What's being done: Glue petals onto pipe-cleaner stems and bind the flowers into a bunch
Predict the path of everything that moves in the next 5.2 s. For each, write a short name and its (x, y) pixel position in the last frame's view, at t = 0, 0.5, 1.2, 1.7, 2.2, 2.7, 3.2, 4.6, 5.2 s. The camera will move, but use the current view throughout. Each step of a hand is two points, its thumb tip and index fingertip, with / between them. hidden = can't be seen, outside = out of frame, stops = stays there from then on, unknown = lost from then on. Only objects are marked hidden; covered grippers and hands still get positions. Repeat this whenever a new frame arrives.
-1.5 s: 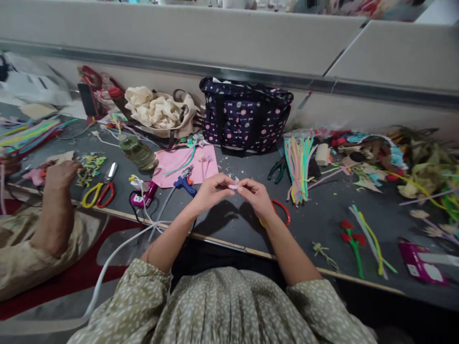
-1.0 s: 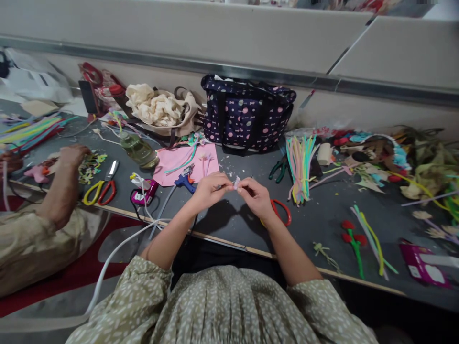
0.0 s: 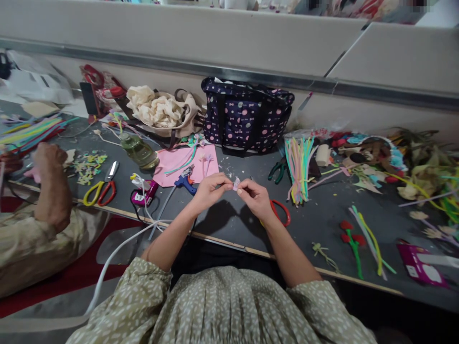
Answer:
pink pipe-cleaner flower stem: (236, 186) (241, 197) (240, 205) (226, 208) (228, 249) (231, 257) (240, 227) (230, 196) (229, 198)
left hand: (234, 186)/(233, 190) (231, 179)/(232, 178) (240, 185)/(238, 189) (229, 186)/(229, 184) (239, 237)/(237, 214) (241, 258)/(239, 244) (240, 249)/(237, 241) (242, 184)/(241, 186) (241, 183)/(239, 186)
right hand: (238, 190)/(238, 193) (237, 183)/(237, 185) (235, 190)/(236, 193) (222, 229)/(222, 229) (240, 233)/(239, 228) (240, 240)/(241, 237) (243, 214)/(245, 214) (241, 181)/(241, 182) (243, 179)/(242, 181)

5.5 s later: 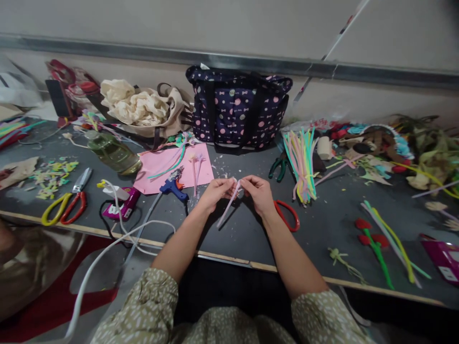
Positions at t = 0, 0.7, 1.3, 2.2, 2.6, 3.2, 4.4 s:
pink pipe-cleaner flower stem: (229, 203) (230, 203) (227, 195) (152, 250) (74, 305) (129, 240) (211, 175)
blue hot glue gun: (173, 188) (173, 188) (173, 188) (174, 190) (172, 186) (255, 170) (258, 182)
left hand: (237, 179)/(239, 189) (241, 185)/(239, 190) (236, 183)/(234, 177) (145, 225)/(142, 215) (63, 286)/(57, 276) (116, 217)/(112, 211) (222, 178)/(217, 181)
right hand: (240, 181)/(241, 184) (241, 180)/(241, 184) (254, 173)/(252, 171) (179, 201)/(180, 192) (171, 200)/(172, 187) (247, 194)/(247, 177) (242, 185)/(245, 188)

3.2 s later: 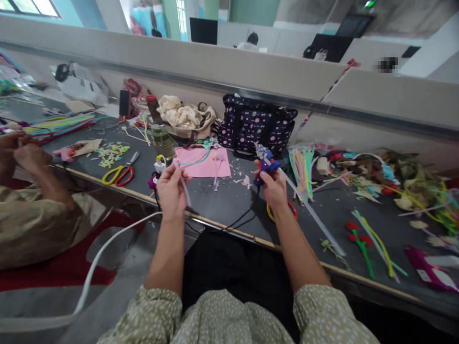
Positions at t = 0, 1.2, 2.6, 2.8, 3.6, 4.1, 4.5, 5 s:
pink pipe-cleaner flower stem: (184, 185) (231, 167) (230, 170) (230, 171) (236, 179) (235, 175) (240, 179) (239, 179)
blue hot glue gun: (267, 163) (265, 174) (265, 158) (265, 160) (268, 166) (261, 172) stops
left hand: (182, 167)/(177, 166) (239, 170)/(235, 173) (244, 164)/(239, 167) (242, 163)/(237, 167) (247, 165)/(247, 172) (244, 165)/(243, 166) stops
right hand: (261, 172)/(262, 162) (255, 176)/(257, 180) (252, 160)/(255, 163) unknown

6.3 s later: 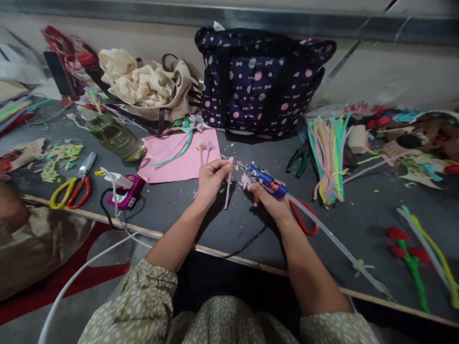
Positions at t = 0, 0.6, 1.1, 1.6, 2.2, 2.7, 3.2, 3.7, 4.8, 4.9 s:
pink pipe-cleaner flower stem: (229, 185) (222, 187) (223, 187) (235, 195) (234, 195) (233, 197) (233, 197) (233, 197) (222, 191) (224, 188)
blue hot glue gun: (266, 181) (253, 173) (266, 172) (273, 172) (281, 169) (285, 169) (280, 170) (278, 171) (260, 175) (271, 171)
left hand: (234, 165)/(233, 165) (235, 165)/(234, 166) (235, 165)/(234, 166) (248, 180)/(249, 179) (248, 181)/(249, 181) (250, 184)/(250, 184) (252, 186)/(251, 186) (251, 186)/(250, 186) (231, 161)/(229, 164) (239, 168)/(235, 169)
right hand: (250, 184)/(255, 191) (247, 182)/(253, 178) (249, 178)/(255, 179) (254, 176)/(256, 176) (259, 173)/(259, 173) (262, 173)/(267, 172) (259, 174)/(263, 175) (258, 175)/(263, 176) (250, 184)/(255, 182) (253, 179)/(258, 179)

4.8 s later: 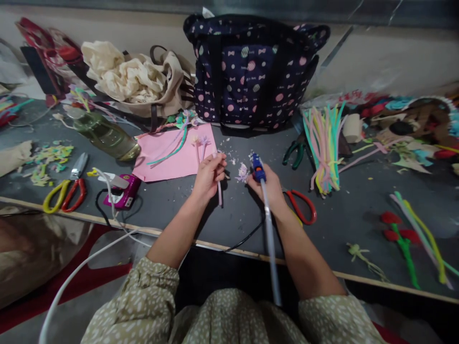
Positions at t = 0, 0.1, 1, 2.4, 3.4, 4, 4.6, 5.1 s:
pink pipe-cleaner flower stem: (219, 186) (221, 183) (225, 183) (225, 178) stops
blue hot glue gun: (257, 168) (268, 164) (282, 163) (253, 174) (258, 176) stops
left hand: (227, 155)/(225, 159) (236, 161)/(232, 163) (243, 176)/(243, 172) (233, 160)/(231, 161) stops
right hand: (247, 178)/(253, 176) (250, 172)/(255, 172) (258, 166)/(262, 166) (242, 184)/(246, 181) (243, 184)/(244, 179) (242, 186)/(246, 183) stops

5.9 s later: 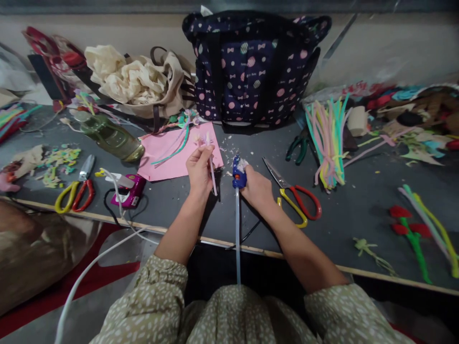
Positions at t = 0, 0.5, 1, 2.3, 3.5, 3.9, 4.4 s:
pink pipe-cleaner flower stem: (212, 170) (222, 176) (229, 183) (240, 191) (245, 172) (249, 173) (237, 184)
blue hot glue gun: (238, 173) (274, 161) (290, 160) (288, 160) (285, 157) (285, 158) (290, 158)
left hand: (214, 145)/(213, 150) (233, 156)/(231, 159) (245, 167)/(243, 169) (256, 178)/(253, 180) (252, 173)/(251, 173) stops
right hand: (238, 181)/(242, 172) (254, 167)/(258, 169) (264, 160)/(271, 160) (262, 163)/(270, 166) (262, 162)/(269, 164) (262, 163)/(269, 166) (265, 160)/(272, 164)

